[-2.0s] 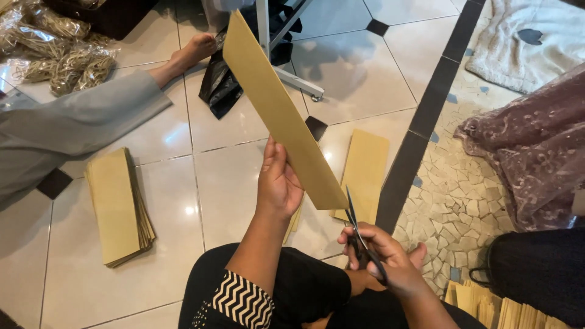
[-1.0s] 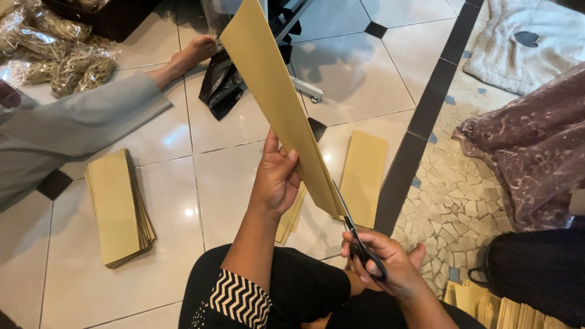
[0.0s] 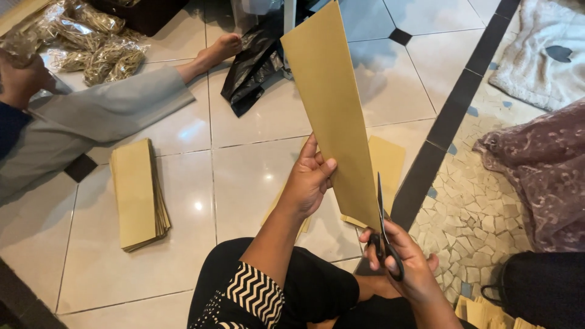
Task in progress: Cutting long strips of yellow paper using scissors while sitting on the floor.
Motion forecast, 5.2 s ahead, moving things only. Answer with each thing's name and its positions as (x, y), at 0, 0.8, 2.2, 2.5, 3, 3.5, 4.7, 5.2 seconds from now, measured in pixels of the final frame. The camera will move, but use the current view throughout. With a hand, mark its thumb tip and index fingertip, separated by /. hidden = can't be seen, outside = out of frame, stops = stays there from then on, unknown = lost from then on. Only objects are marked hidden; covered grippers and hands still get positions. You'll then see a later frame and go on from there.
black-handled scissors: (383, 233) (382, 231) (395, 218) (393, 218) (400, 212) (408, 211) (387, 214) (394, 212)
folded yellow paper: (336, 117) (340, 125) (364, 144) (364, 144) (375, 155) (382, 164) (365, 188) (370, 192)
left hand: (334, 161)/(325, 128) (339, 163)/(331, 131) (358, 181)/(355, 148) (360, 182)/(355, 148) (367, 190)/(365, 158) (370, 196)/(370, 166) (358, 184)/(357, 162) (363, 188)/(363, 166)
right hand: (391, 260)/(380, 220) (391, 262)/(382, 229) (398, 251)/(382, 219) (397, 249)/(383, 220) (403, 242)/(388, 213) (407, 242)/(395, 210) (388, 246)/(383, 217) (393, 241)/(384, 214)

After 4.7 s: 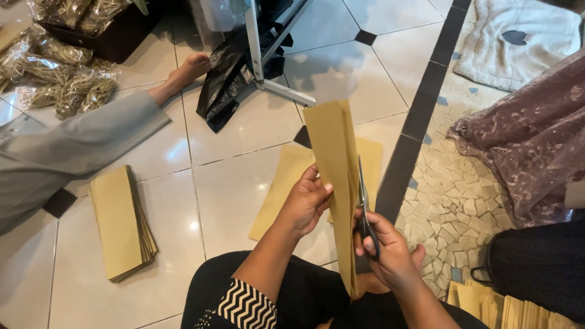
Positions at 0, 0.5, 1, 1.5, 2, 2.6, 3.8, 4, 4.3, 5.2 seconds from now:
black-handled scissors: (364, 210) (369, 208) (372, 206) (373, 205) (377, 202) (385, 201) (438, 189) (423, 189) (401, 189) (435, 184)
folded yellow paper: (339, 187) (345, 191) (346, 193) (347, 193) (351, 197) (355, 201) (359, 213) (339, 217) (342, 230) (323, 137)
left hand: (332, 185)/(330, 163) (337, 188)/(336, 167) (339, 190)/(339, 169) (341, 191)/(342, 171) (344, 194)/(344, 175) (347, 199)/(349, 178) (348, 206)/(350, 182) (338, 201)/(346, 179) (339, 199)/(360, 200) (317, 175)/(311, 152)
right hand: (366, 241)/(361, 214) (370, 235)/(361, 211) (374, 235)/(365, 209) (374, 234)/(364, 208) (379, 229)/(369, 203) (383, 226)/(374, 201) (436, 208)/(426, 185) (421, 206)/(415, 184) (398, 209)/(394, 187) (431, 200)/(427, 180)

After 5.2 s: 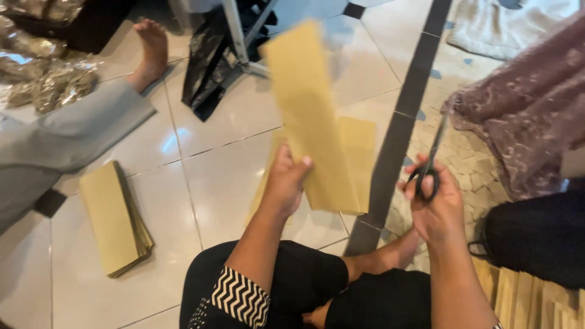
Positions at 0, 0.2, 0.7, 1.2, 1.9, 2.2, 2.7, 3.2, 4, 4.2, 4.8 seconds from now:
black-handled scissors: (430, 163) (369, 201) (349, 215) (346, 217) (339, 214) (342, 215) (342, 211) (345, 205) (344, 212) (350, 208) (352, 198)
folded yellow paper: (313, 121) (255, 119) (270, 124) (269, 124) (249, 106) (250, 106) (253, 107) (272, 111) (269, 109) (293, 114) (303, 119)
left hand: (308, 160)/(301, 137) (263, 143)/(257, 131) (275, 145)/(273, 132) (275, 146)/(272, 131) (268, 141)/(256, 118) (272, 142)/(258, 119) (277, 145)/(262, 120) (286, 149)/(274, 124) (289, 149)/(275, 127) (304, 155)/(295, 132) (309, 159)/(302, 136)
right hand: (425, 180)/(421, 159) (388, 234)/(355, 210) (372, 243)/(338, 220) (369, 244)/(336, 219) (358, 243)/(331, 219) (362, 242)/(334, 218) (360, 239)/(335, 213) (358, 236)/(342, 208) (341, 230)/(340, 194) (357, 232)/(340, 201) (361, 226)/(346, 201)

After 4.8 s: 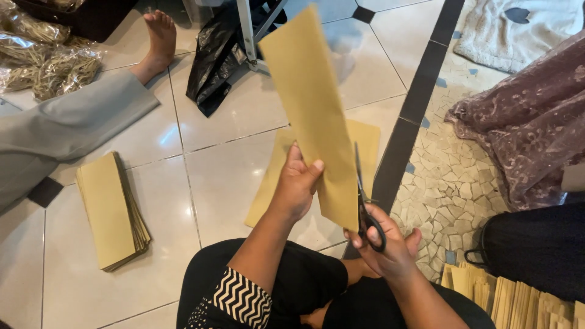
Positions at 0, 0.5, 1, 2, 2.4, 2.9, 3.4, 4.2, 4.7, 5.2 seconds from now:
black-handled scissors: (362, 203) (375, 197) (379, 198) (372, 198) (378, 193) (386, 186) (396, 181) (411, 175) (468, 169) (452, 167)
folded yellow paper: (316, 121) (335, 132) (336, 137) (338, 167) (344, 173) (355, 180) (364, 186) (373, 199) (333, 167) (283, 185)
left hand: (321, 161)/(314, 138) (336, 171)/(331, 146) (331, 171)/(331, 151) (336, 174)/(335, 152) (343, 179)/(341, 157) (351, 186)/(351, 164) (357, 192)/(356, 168) (361, 202)/(364, 177) (316, 171)/(302, 149) (261, 174)/(255, 168)
right hand: (372, 232)/(355, 206) (378, 227)/(359, 197) (382, 228)/(365, 198) (382, 229)/(361, 203) (382, 223)/(365, 198) (389, 217)/(374, 191) (398, 211)/(385, 185) (411, 199)/(402, 177) (461, 187)/(454, 166) (450, 181)/(439, 166)

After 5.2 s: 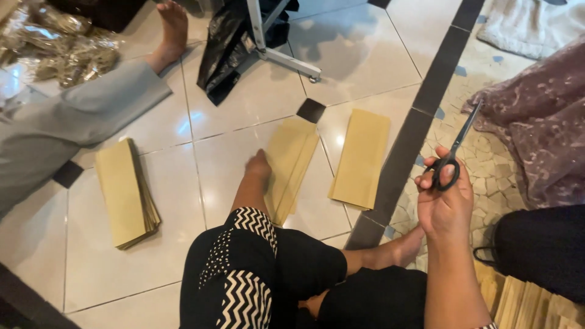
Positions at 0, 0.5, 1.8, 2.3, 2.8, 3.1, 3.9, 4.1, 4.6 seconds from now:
black-handled scissors: (452, 153) (452, 149) (370, 178) (371, 172) (389, 167) (391, 170) (373, 172) (380, 171) (368, 172)
folded yellow paper: (287, 170) (272, 180) stops
folded yellow paper: (360, 159) (367, 148) (361, 219) (332, 180) (320, 193) (319, 188) (335, 188) (337, 188) (304, 185)
left hand: (267, 160)/(261, 154) (349, 179)/(337, 155) (341, 179)/(346, 170) (346, 172)/(364, 179) (330, 162)/(358, 163) (333, 164)/(357, 163) (349, 172)/(349, 160) (352, 168)/(352, 156) (332, 162)/(334, 150)
right hand: (449, 167)/(440, 152) (447, 163)/(442, 148) (364, 201)/(363, 177) (365, 190)/(363, 170) (385, 184)/(381, 165) (388, 186)/(383, 167) (370, 190)/(365, 168) (375, 187)/(370, 167) (364, 189)/(361, 169)

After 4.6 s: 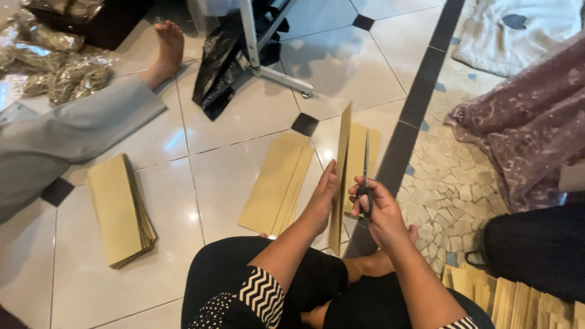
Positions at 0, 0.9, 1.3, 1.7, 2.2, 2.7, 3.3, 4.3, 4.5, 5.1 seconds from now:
black-handled scissors: (365, 180) (385, 168) (381, 188) (342, 221) (331, 236) (330, 234) (336, 227) (338, 221) (338, 221) (341, 225)
folded yellow paper: (341, 178) (355, 188) (282, 136) (269, 130) (259, 129) (261, 132) (265, 124) (272, 118) (272, 119) (287, 125)
left hand: (332, 171)/(331, 161) (342, 193)/(327, 164) (276, 147)/(260, 130) (259, 142)/(253, 124) (249, 139)/(251, 120) (251, 140)/(254, 121) (265, 142)/(252, 118) (281, 148)/(275, 122) (281, 148)/(275, 124) (293, 154)/(290, 131)
right hand: (362, 196)/(358, 178) (378, 180)/(379, 170) (390, 210)/(369, 190) (363, 248)/(333, 227) (359, 263)/(335, 235) (357, 262)/(331, 235) (345, 254)/(326, 226) (349, 248)/(329, 222) (348, 247)/(332, 221) (341, 246)/(336, 214)

